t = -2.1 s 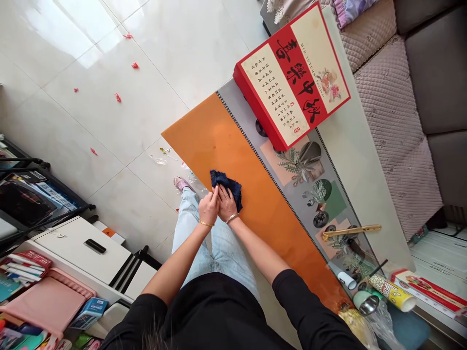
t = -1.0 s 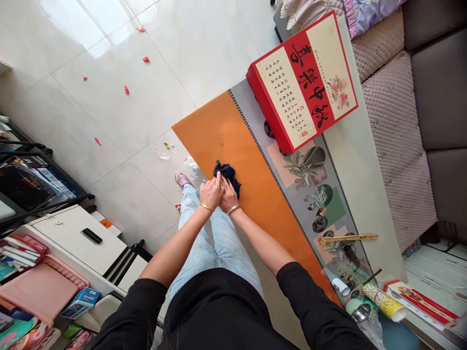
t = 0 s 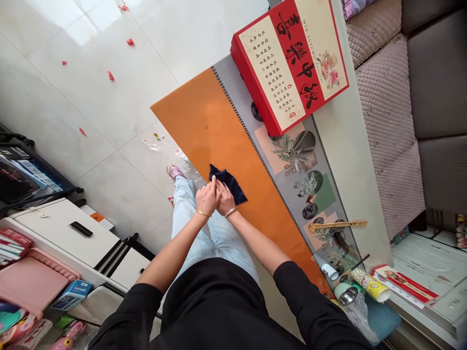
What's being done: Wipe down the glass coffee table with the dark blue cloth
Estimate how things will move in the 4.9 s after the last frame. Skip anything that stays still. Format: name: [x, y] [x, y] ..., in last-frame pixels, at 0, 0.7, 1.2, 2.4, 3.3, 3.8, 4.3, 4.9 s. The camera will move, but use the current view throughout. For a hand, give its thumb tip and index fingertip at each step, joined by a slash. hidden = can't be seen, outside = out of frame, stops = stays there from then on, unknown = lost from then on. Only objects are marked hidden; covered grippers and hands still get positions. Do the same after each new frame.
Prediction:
dark blue cloth: [228, 185] [238, 200] [230, 190] [233, 190] [235, 199] stops
left hand: [217, 190]/[214, 177] [221, 204]/[220, 201] [209, 187]/[207, 176] [212, 190]/[208, 178] [216, 188]/[215, 185] [215, 190]/[215, 189] [213, 182]/[208, 183] [213, 180]/[203, 185]
right hand: [215, 194]/[210, 183] [227, 207]/[223, 196] [212, 188]/[209, 177] [214, 190]/[211, 180] [219, 182]/[219, 183] stops

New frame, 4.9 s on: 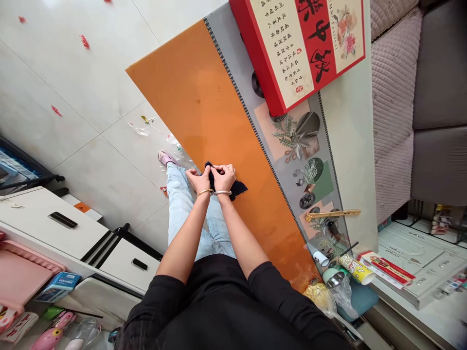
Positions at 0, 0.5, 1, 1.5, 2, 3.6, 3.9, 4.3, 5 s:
dark blue cloth: [229, 186] [231, 184] [232, 186] [231, 187] [231, 190] [229, 196] [228, 196] [232, 193] [224, 196]
right hand: [214, 165]/[213, 169] [213, 163]/[213, 168] [213, 166]/[213, 170] [213, 166]/[213, 171] [213, 170]/[213, 173] [217, 179]/[216, 183] [216, 183]/[217, 187] [214, 177]/[214, 182] [219, 183]/[218, 187]

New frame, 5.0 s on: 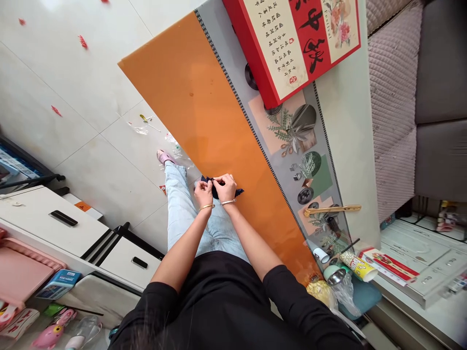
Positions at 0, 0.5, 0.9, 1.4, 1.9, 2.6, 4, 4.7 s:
dark blue cloth: [220, 191] [223, 190] [223, 190] [221, 189] [221, 183] [174, 115] [232, 189] [197, 138]
left hand: [209, 180]/[206, 186] [207, 178]/[206, 185] [208, 179]/[206, 186] [206, 175]/[205, 181] [208, 175]/[207, 178] [172, 132]/[168, 117] [224, 199]/[226, 183] [185, 140]/[181, 125]
right hand: [215, 178]/[214, 182] [213, 176]/[212, 180] [213, 177]/[212, 181] [213, 173]/[211, 177] [217, 197]/[214, 186] [174, 130]/[166, 112] [224, 199]/[225, 186] [183, 145]/[182, 125]

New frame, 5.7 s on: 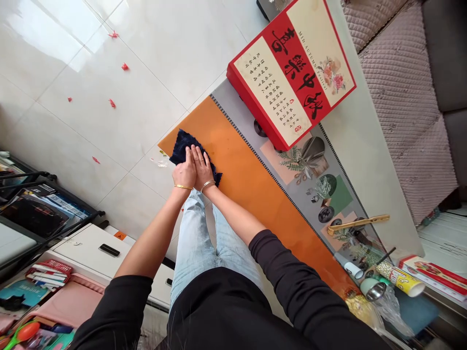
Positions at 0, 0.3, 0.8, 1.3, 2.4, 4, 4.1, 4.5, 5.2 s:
dark blue cloth: [190, 154] [207, 171] [224, 189] [235, 195] [215, 168] [219, 171] [218, 167] [217, 176] [220, 185]
left hand: [192, 161]/[184, 147] [209, 181]/[203, 165] [226, 200]/[224, 183] [224, 194]/[222, 183] [209, 163]/[211, 145] [205, 169]/[207, 155] unknown
right hand: [189, 166]/[188, 149] [207, 184]/[206, 168] [225, 201]/[225, 187] [226, 196]/[225, 183] [210, 165]/[208, 150] [211, 158]/[207, 144] [208, 149]/[205, 134] [214, 179]/[211, 164] [215, 163]/[215, 163]

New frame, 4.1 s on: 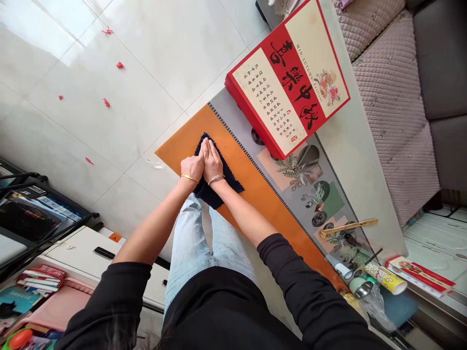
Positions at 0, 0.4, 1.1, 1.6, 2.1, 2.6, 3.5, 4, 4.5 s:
dark blue cloth: [216, 175] [215, 183] [217, 193] [218, 191] [220, 191] [222, 190] [223, 191] [217, 184] [217, 185]
right hand: [206, 157]/[203, 142] [212, 186]/[209, 172] [213, 171]/[213, 170] [212, 167]/[212, 171] [211, 165]/[212, 170] [212, 164]/[214, 169] [207, 168]/[210, 174] [191, 154]/[194, 162] [191, 156]/[194, 163]

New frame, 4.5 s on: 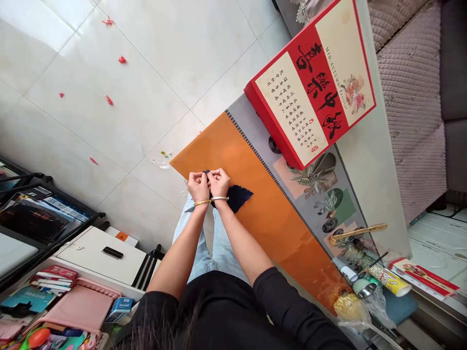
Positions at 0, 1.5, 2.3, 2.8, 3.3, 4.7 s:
left hand: [203, 169]/[201, 174] [204, 166]/[202, 171] [206, 167]/[203, 171] [208, 163]/[206, 167] [208, 164]/[206, 169] [199, 161]/[197, 165]

